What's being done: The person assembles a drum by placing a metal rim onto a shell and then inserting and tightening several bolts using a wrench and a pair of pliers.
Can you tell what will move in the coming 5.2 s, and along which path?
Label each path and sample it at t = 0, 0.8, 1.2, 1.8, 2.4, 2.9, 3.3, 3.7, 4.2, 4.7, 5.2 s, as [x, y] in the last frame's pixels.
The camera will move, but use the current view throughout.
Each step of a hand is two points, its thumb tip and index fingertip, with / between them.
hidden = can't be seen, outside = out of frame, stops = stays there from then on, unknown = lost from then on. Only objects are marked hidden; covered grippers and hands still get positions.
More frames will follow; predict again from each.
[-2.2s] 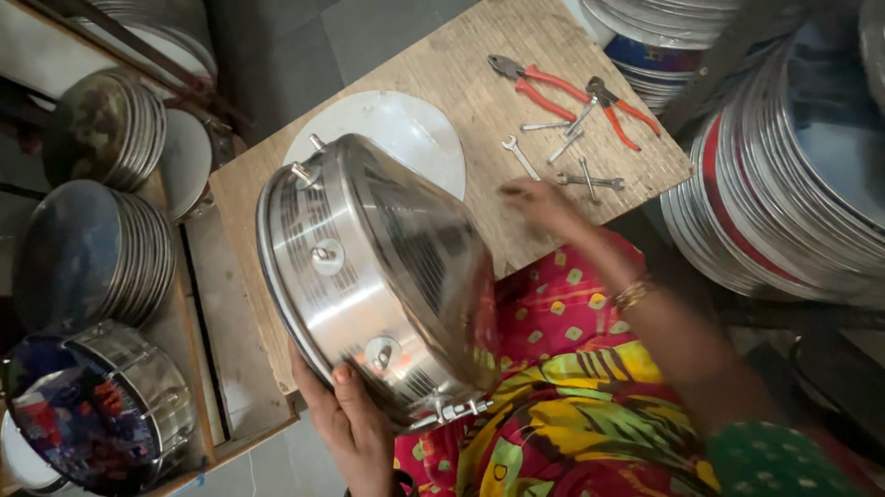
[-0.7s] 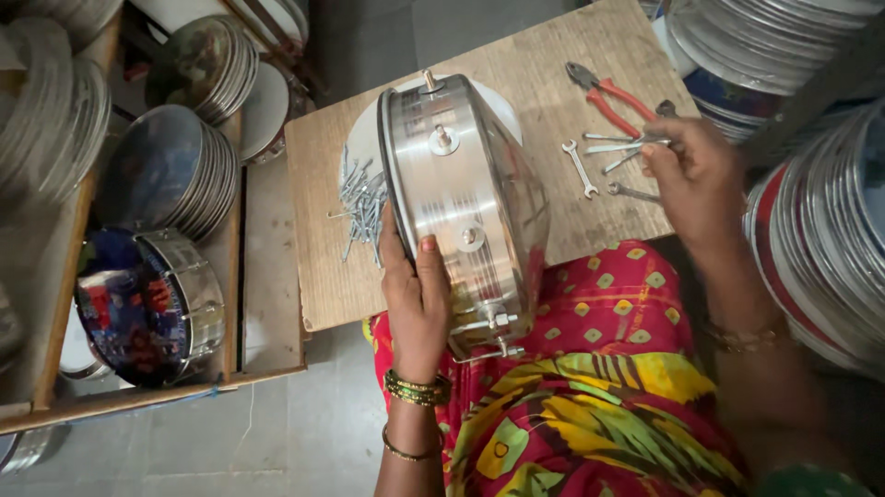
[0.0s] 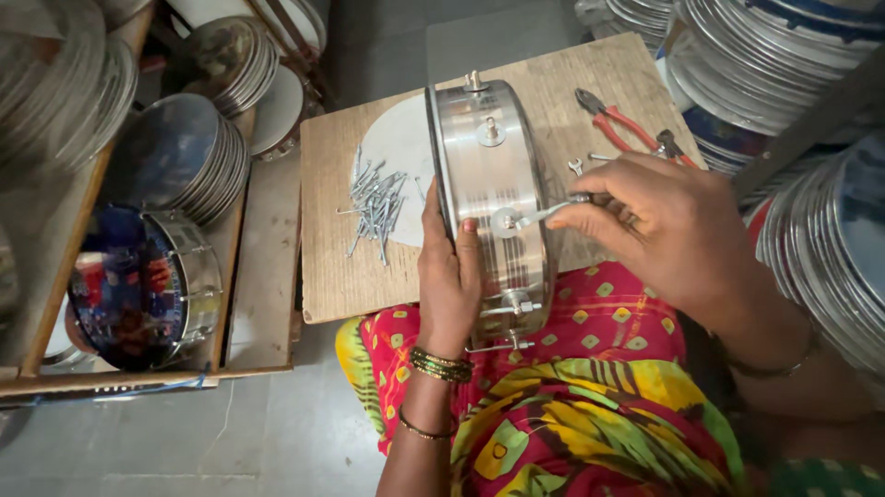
metal hook bolt: [550, 211] [539, 206] [544, 213] [512, 215] [496, 215] [496, 218] [501, 226] [504, 237] [503, 240] stops
left hand: [466, 220]/[434, 176] [479, 220]/[438, 180] [470, 218]/[430, 177] [479, 229]/[438, 177] [479, 228]/[436, 182] [478, 230]/[439, 188] [482, 237]/[444, 196] [481, 241]/[442, 201] [482, 256]/[447, 213] [482, 256]/[447, 215] [478, 263]/[443, 223]
right hand: [558, 222]/[578, 192] [545, 217]/[548, 197] [575, 225]/[569, 204] [541, 222]/[549, 204] [535, 226]/[549, 204] [538, 219]/[545, 198] [544, 182]/[555, 137] [542, 193]/[567, 133] [538, 242]/[544, 225] [537, 239]/[539, 229] [532, 241]/[535, 226]

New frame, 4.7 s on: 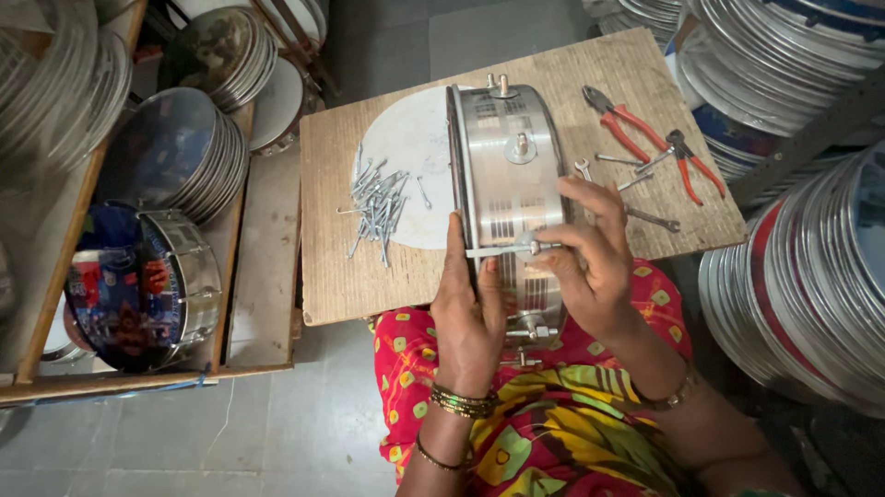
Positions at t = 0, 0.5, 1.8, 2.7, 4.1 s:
steel drum shell with rim: [509, 221] [504, 220] [488, 237] [485, 239] [482, 267]
metal hook bolt: [509, 250] [504, 252] [481, 308] [469, 328] [485, 353]
metal hook bolt: [635, 181] [635, 181] [635, 181] [627, 188] [485, 247]
left hand: [488, 263]/[451, 220] [483, 270]/[446, 228] [461, 196]/[409, 140] [431, 206]/[399, 172] [438, 236]/[409, 200]
right hand: [545, 247]/[547, 236] [540, 249]/[544, 234] [492, 318]/[499, 294] [645, 190]/[642, 187] [491, 248]/[477, 222]

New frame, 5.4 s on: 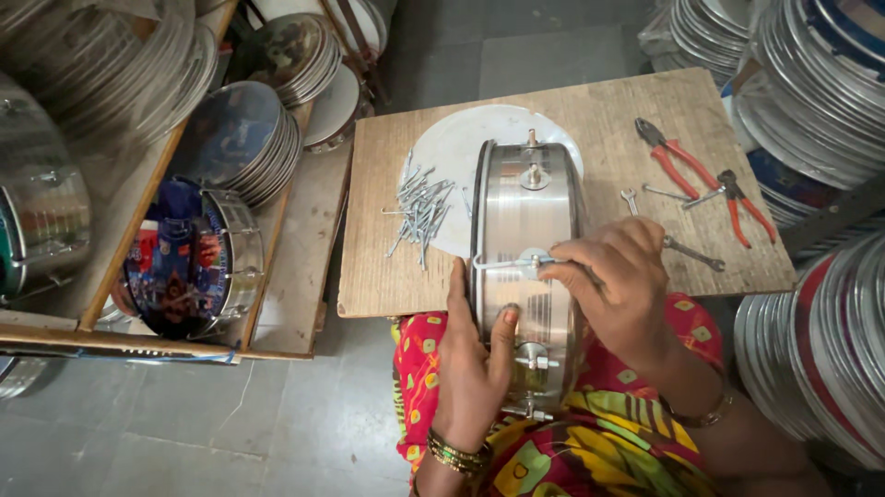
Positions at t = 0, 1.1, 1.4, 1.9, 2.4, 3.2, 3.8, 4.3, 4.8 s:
metal hook bolt: [517, 264] [508, 273] [506, 271] [505, 274] [504, 278] [509, 274] stops
left hand: [508, 311]/[452, 263] [489, 300]/[451, 257] [483, 293]/[449, 252] [484, 297]/[450, 256] [482, 302]/[452, 257] [487, 295]/[461, 249] [492, 302]/[472, 255] [489, 300]/[462, 254] [494, 300]/[462, 262]
right hand: [543, 269]/[559, 254] [534, 285]/[549, 271] [548, 285]/[549, 265] [552, 283]/[554, 270] [547, 282]/[551, 266] [547, 276]/[548, 264] [551, 282]/[557, 270] [545, 283]/[549, 269] [543, 285]/[558, 263]

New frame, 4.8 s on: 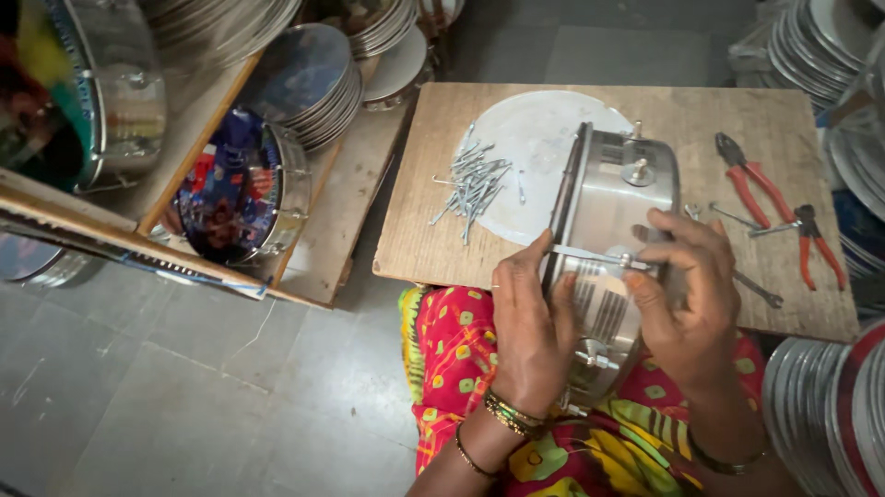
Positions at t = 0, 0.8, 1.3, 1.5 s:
right hand: [626, 272]/[648, 252] [636, 271]/[656, 257] [640, 257]/[647, 252] [635, 261]/[645, 249]

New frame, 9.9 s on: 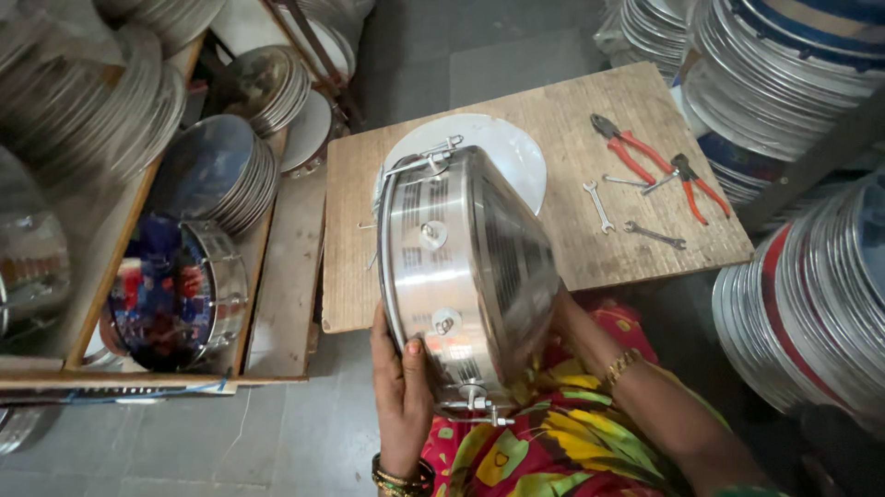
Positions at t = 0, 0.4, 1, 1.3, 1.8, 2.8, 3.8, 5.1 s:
steel drum shell with rim: [463, 276] [455, 260] [462, 232] [463, 235] [460, 223] [457, 247] [453, 241] [458, 252]
metal hook bolt: [477, 421] [474, 398] [480, 361] [478, 361] [463, 351] [458, 351] [459, 351] [468, 364]
metal hook bolt: [463, 403] [460, 380] [450, 329] [451, 328] [448, 300] [452, 287] [452, 287] [465, 301]
metal hook bolt: [660, 181] [660, 181] [660, 181] [657, 180] hidden hidden [440, 208] [423, 225]
left hand: [412, 345]/[383, 304] [412, 311]/[384, 274] [396, 260]/[375, 229] [401, 261]/[380, 231] [402, 235]/[379, 200] [406, 222]/[384, 190] [406, 222]/[384, 191] [420, 233]/[386, 201]
right hand: [519, 246]/[492, 254] [531, 243]/[516, 245] [672, 190]/[670, 185] [634, 194]/[643, 189] [674, 210]/[676, 216] [438, 181]/[434, 161] [480, 199]/[479, 181] [465, 221]/[467, 207]

